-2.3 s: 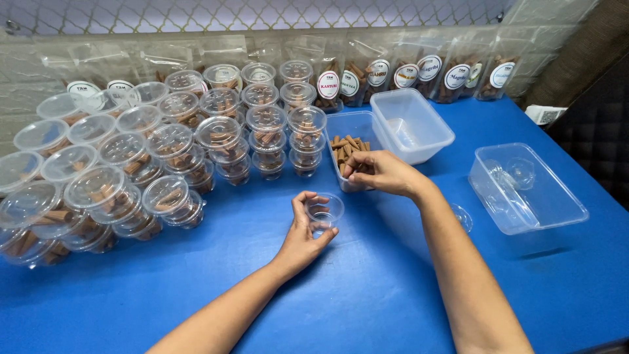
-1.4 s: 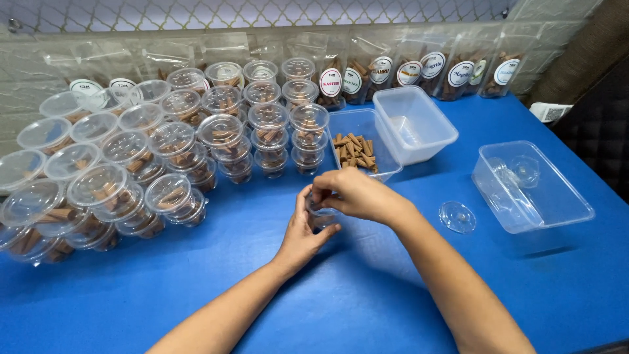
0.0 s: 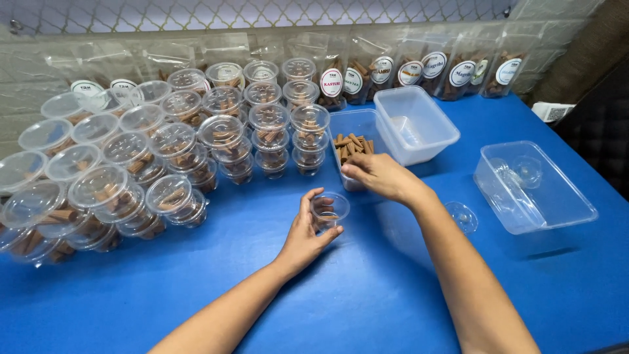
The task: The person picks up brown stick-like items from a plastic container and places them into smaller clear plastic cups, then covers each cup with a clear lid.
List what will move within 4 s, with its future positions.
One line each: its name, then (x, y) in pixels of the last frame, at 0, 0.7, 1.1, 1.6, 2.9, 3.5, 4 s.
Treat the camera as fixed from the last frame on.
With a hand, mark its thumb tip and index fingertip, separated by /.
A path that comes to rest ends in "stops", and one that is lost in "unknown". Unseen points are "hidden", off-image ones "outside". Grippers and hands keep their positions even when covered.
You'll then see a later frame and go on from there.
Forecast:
small clear plastic cup: (328, 211) (327, 210) (328, 210) (328, 211) (318, 205) stops
brown incense cone: (327, 215) (325, 214) (325, 218) (325, 217) (315, 210) stops
left hand: (342, 230)/(322, 190) (341, 228)/(319, 189) (341, 228)/(320, 189) (341, 228)/(320, 190) (332, 221)/(306, 187) stops
right hand: (340, 164)/(344, 172) (336, 174)/(350, 184) (341, 181)/(354, 180) (340, 180)/(353, 181) (349, 172)/(353, 172) (364, 162)/(360, 159) (359, 163)/(354, 162)

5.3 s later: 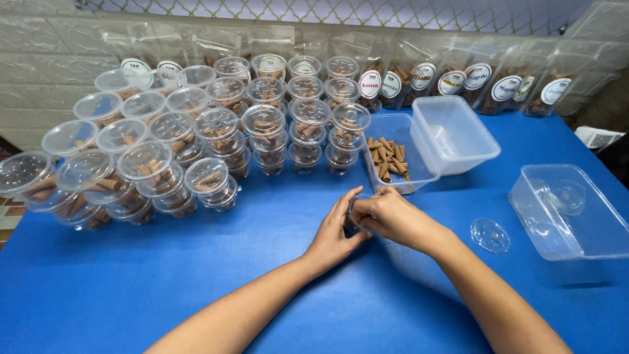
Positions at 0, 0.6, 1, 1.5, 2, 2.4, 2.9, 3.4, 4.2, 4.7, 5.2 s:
right hand: (362, 223)/(358, 223) (362, 224)/(364, 227) (361, 224)/(364, 228) (387, 168)/(382, 167) (383, 171)/(395, 187) (383, 173)/(397, 195) (382, 172)/(395, 190) (390, 168)/(383, 166) (370, 214)/(367, 218) (365, 216)/(365, 221) (361, 214)/(363, 210)

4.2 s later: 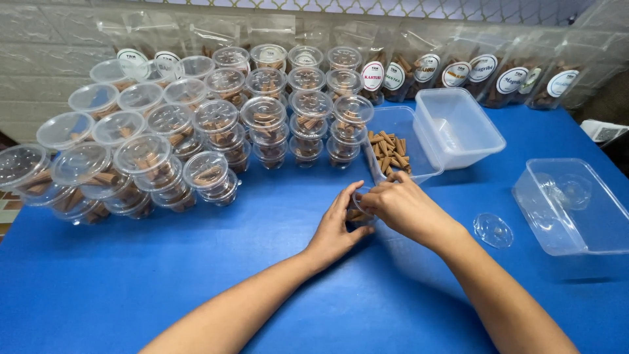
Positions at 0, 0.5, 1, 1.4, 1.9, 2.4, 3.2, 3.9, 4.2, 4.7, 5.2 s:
brown incense cone: hidden hidden hidden hidden hidden hidden (398, 164) (398, 162) (383, 168) (368, 202) (367, 202)
left hand: (375, 231)/(365, 181) (374, 231)/(368, 182) (375, 232)/(368, 182) (375, 228)/(365, 182) (366, 222)/(351, 181) (369, 228)/(354, 180) (370, 225)/(354, 179) (370, 219)/(350, 176) (369, 218)/(349, 175) (374, 225)/(361, 179) (375, 227)/(365, 180)
right hand: (372, 209)/(369, 213) (366, 212)/(367, 216) (363, 209)/(365, 205) (363, 208)/(363, 207) (407, 150)/(409, 170) (389, 167)/(398, 187) (397, 162)/(403, 172) (403, 163)/(400, 161) (392, 170)/(389, 164) (373, 206)/(374, 204) (371, 204)/(368, 203)

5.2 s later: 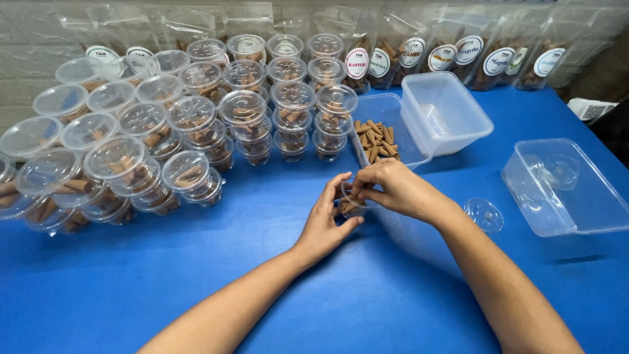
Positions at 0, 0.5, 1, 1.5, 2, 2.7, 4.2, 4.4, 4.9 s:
small clear plastic cup: (353, 198) (354, 198) (351, 197) (352, 200) (351, 202) (356, 208) (365, 211) stops
clear round lid: (484, 215) (484, 215) (484, 215) (484, 215) (478, 213) (468, 227) hidden hidden hidden
brown incense cone: (354, 195) (356, 200) (350, 197) (351, 200) (351, 202) (354, 208) hidden hidden hidden
left hand: (363, 219)/(351, 172) (362, 219)/(350, 174) (357, 217)/(342, 174) (359, 219)/(348, 176) (358, 221)/(348, 178) (362, 225)/(354, 184) (367, 233)/(361, 187) stops
right hand: (359, 196)/(356, 196) (357, 182)/(357, 183) (398, 142)/(390, 143) (448, 179)/(454, 179) (468, 226)/(466, 194) (453, 217)/(462, 215) (539, 169)/(537, 166) (533, 174)/(532, 174) (557, 166)/(556, 169)

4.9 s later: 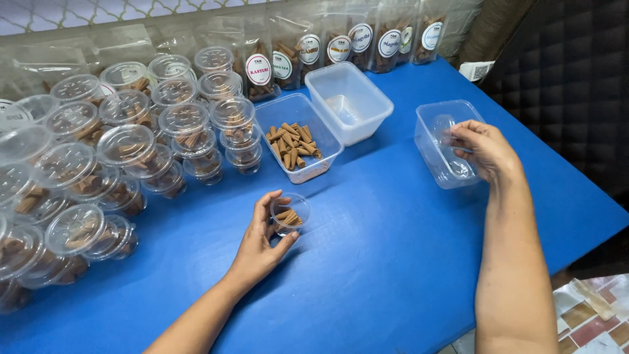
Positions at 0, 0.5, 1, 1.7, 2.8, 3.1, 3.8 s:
clear round lid: (444, 131) (458, 128) (460, 127) (462, 126) (288, 220) stops
left hand: (297, 233)/(281, 193) (296, 233)/(281, 192) (296, 232)/(282, 192) (294, 231)/(277, 191) (291, 229)/(287, 194) (285, 220)/(276, 203) (269, 212)/(283, 202)
right hand: (450, 128)/(450, 131) (477, 124)/(476, 124) (455, 136)/(454, 125) (448, 139)/(466, 108) (292, 243)/(287, 218) (303, 217)/(298, 194) (301, 212)/(300, 206)

